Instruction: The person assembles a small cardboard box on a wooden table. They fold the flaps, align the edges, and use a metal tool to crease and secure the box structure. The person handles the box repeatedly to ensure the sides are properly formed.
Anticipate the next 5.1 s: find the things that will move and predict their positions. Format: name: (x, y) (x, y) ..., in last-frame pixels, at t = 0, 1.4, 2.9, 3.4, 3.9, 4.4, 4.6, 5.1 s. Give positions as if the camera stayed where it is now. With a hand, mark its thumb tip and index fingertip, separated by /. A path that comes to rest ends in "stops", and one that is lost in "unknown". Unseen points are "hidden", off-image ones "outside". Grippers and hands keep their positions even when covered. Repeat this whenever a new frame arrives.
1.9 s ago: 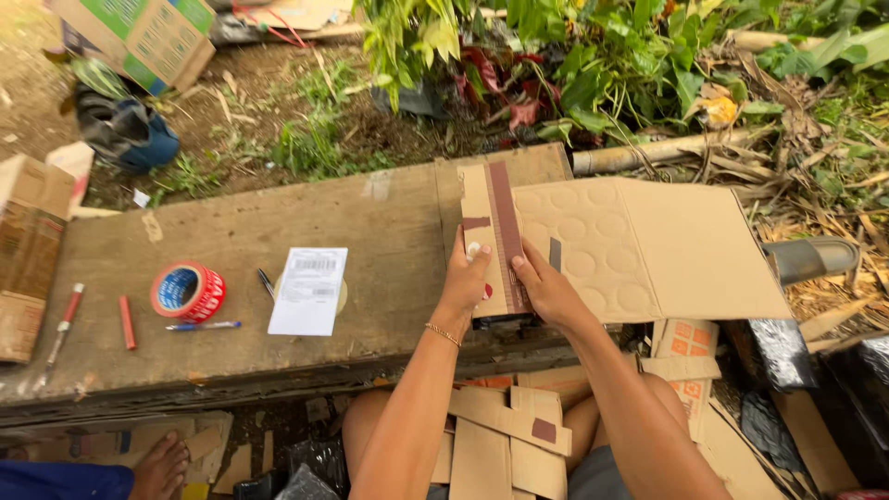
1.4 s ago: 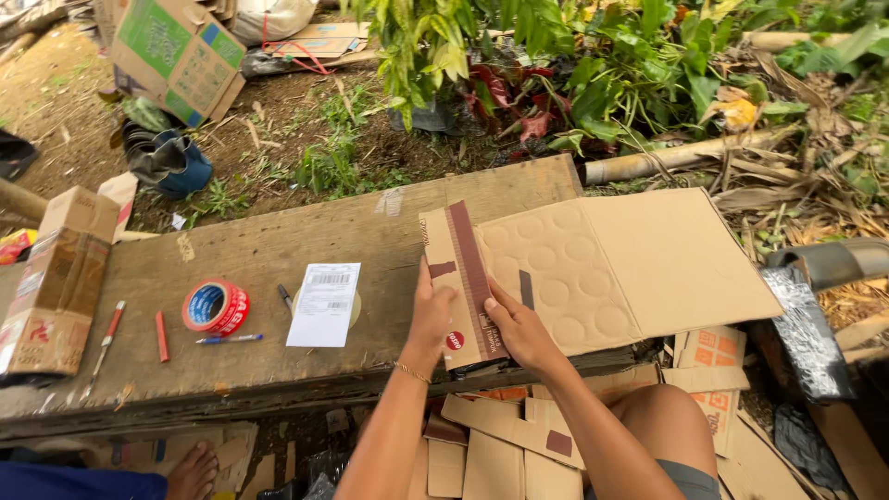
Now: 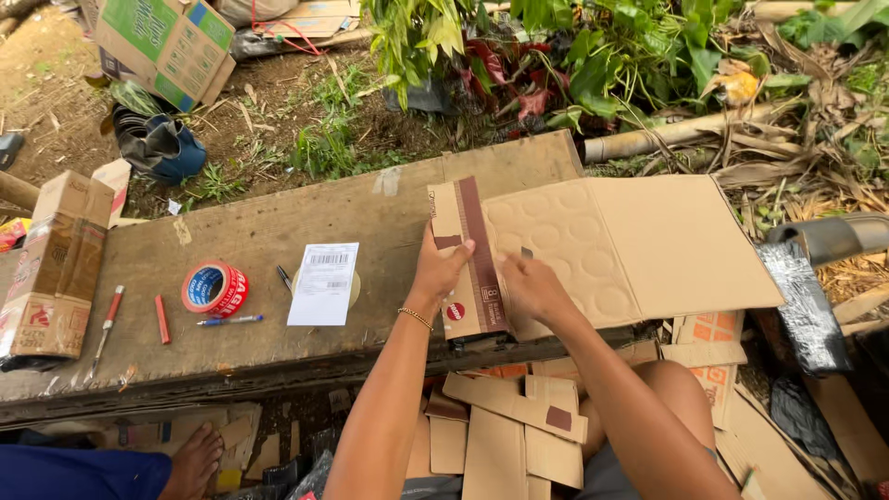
brown printed cardboard box sheet: (583, 254) (585, 264) (556, 275) (558, 276) (554, 276) stops
flat metal blade: (528, 257) (528, 257) (496, 318) (512, 310) (534, 300) (478, 329) stops
left hand: (471, 239)/(448, 212) (461, 291)/(442, 255) (465, 305)/(418, 253) (458, 310)/(463, 272) (463, 313)/(463, 271) (460, 300)/(412, 262) (454, 305)/(421, 262) (429, 292)/(423, 265)
right hand: (504, 263)/(502, 248) (499, 276)/(489, 250) (525, 362)/(510, 331) (614, 310)/(602, 295) (568, 308)/(566, 288) (514, 285)/(489, 267) (510, 277)/(468, 265) (490, 282)/(471, 259)

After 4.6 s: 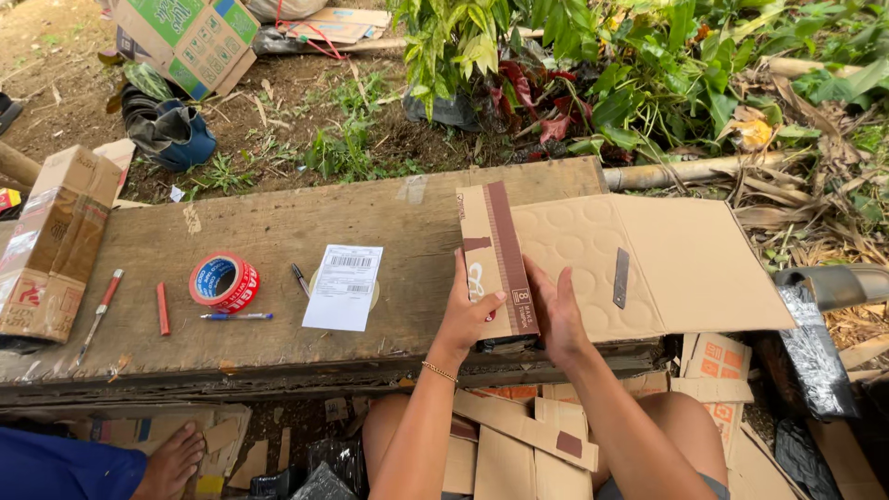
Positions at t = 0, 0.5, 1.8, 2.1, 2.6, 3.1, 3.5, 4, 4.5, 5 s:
brown printed cardboard box sheet: (606, 264) (604, 264) (585, 271) (586, 272) (586, 272) (581, 272) (583, 266) (587, 252) stops
flat metal blade: (621, 278) (621, 278) (621, 278) (621, 278) (621, 278) (621, 278) (621, 278) (602, 281) (651, 356) hidden
left hand: (500, 294)/(461, 252) (478, 278)/(464, 254) (454, 302)/(427, 251) (452, 305)/(429, 252) (451, 303)/(427, 252) (451, 301)/(424, 250) (455, 298)/(423, 247) (465, 299)/(442, 241) (506, 312)/(479, 273) (502, 322)/(480, 271)
right hand: (567, 265)/(514, 256) (543, 270)/(518, 249) (490, 287)/(479, 262) (486, 299)/(480, 270) (489, 296)/(482, 272) (534, 364)/(531, 325) (547, 354)/(538, 319) (564, 324)/(583, 280) (645, 384)/(641, 361) (701, 314)/(692, 307)

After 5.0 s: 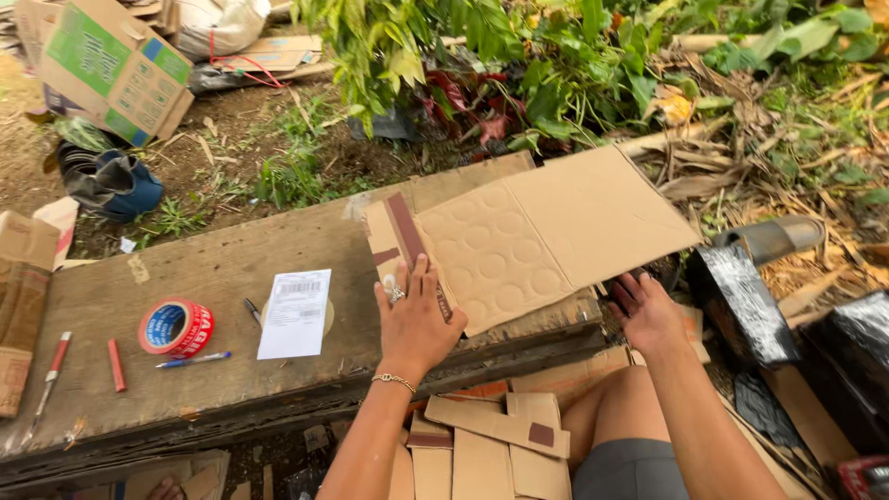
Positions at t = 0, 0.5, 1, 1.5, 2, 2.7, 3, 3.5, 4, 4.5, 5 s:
brown printed cardboard box sheet: (528, 239) (542, 188) (533, 211) (492, 184) (384, 261) (383, 257) (397, 247) (410, 246) (422, 263) (444, 260) (474, 243)
left hand: (456, 312)/(430, 267) (453, 311)/(429, 267) (452, 311)/(427, 267) (446, 296)/(428, 264) (425, 301)/(416, 287) (421, 301)/(418, 297) (388, 293)/(384, 285) (407, 288)/(410, 282) (419, 298)/(417, 274) stops
right hand: (644, 276)/(637, 271) (570, 259)/(560, 268) (524, 302)/(520, 267) (464, 283)/(448, 277) (469, 293)/(457, 274) (440, 299)/(443, 285) (428, 305)/(430, 292) (430, 310)/(422, 308) (473, 355)/(459, 352) (531, 349)/(537, 298) (507, 314)/(500, 287)

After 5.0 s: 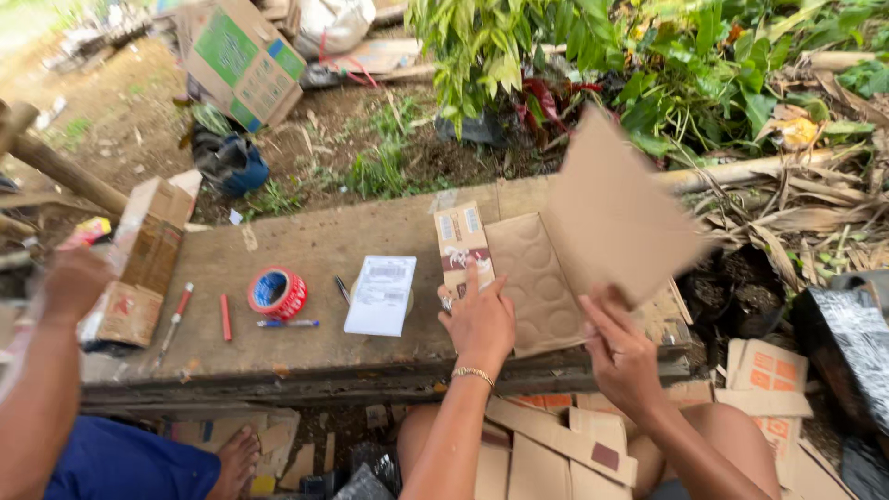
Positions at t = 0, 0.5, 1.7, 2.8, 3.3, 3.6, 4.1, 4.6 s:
brown printed cardboard box sheet: (563, 253) (588, 274) (637, 272) (631, 272) (627, 268) (627, 268) (621, 257) (633, 268)
flat metal blade: (602, 283) (591, 267) (638, 264) stops
left hand: (505, 301)/(504, 280) (506, 300)/(504, 267) (546, 291)/(529, 262) (511, 267)/(481, 234) (533, 308)/(497, 267) (530, 307)/(499, 268) (531, 296)/(497, 260) (535, 307)/(500, 268)
right hand: (589, 329)/(585, 300) (581, 313)/(589, 272) (556, 247)/(542, 233) (537, 263)/(537, 234) (546, 256)/(542, 240) (554, 294)/(550, 270) (546, 301)/(546, 264) (551, 311)/(552, 277)

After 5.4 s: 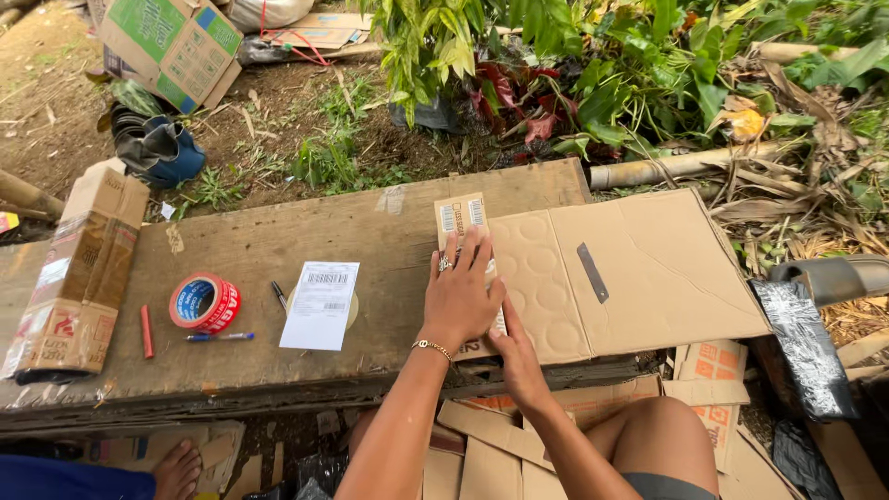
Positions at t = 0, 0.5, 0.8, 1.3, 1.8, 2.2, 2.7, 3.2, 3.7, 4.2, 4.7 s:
left hand: (498, 279)/(484, 235) (494, 274)/(486, 236) (471, 283)/(436, 233) (470, 275)/(442, 234) (462, 277)/(443, 239) (477, 315)/(452, 270) (476, 312)/(449, 269) (476, 311)/(448, 268) (481, 326)/(446, 280) (474, 277)/(442, 247) (485, 283)/(490, 254)
right hand: (494, 333)/(501, 290) (506, 231)/(490, 219) (496, 254)/(500, 226) (499, 249)/(493, 221) (489, 250)/(485, 219) (487, 247)/(485, 219) (501, 275)/(491, 253) (509, 287)/(498, 261) (497, 315)/(494, 270) stops

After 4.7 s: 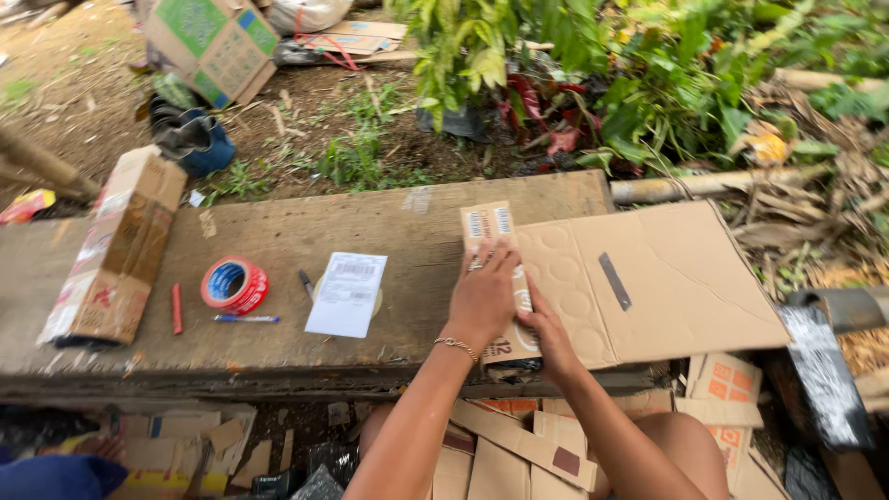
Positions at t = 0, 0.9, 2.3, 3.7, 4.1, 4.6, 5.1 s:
right hand: (523, 315)/(522, 275) (577, 299)/(539, 282) (558, 317)/(524, 290) (547, 219)/(506, 217) (536, 220)/(506, 210) (545, 278)/(519, 262) (546, 382)/(547, 353)

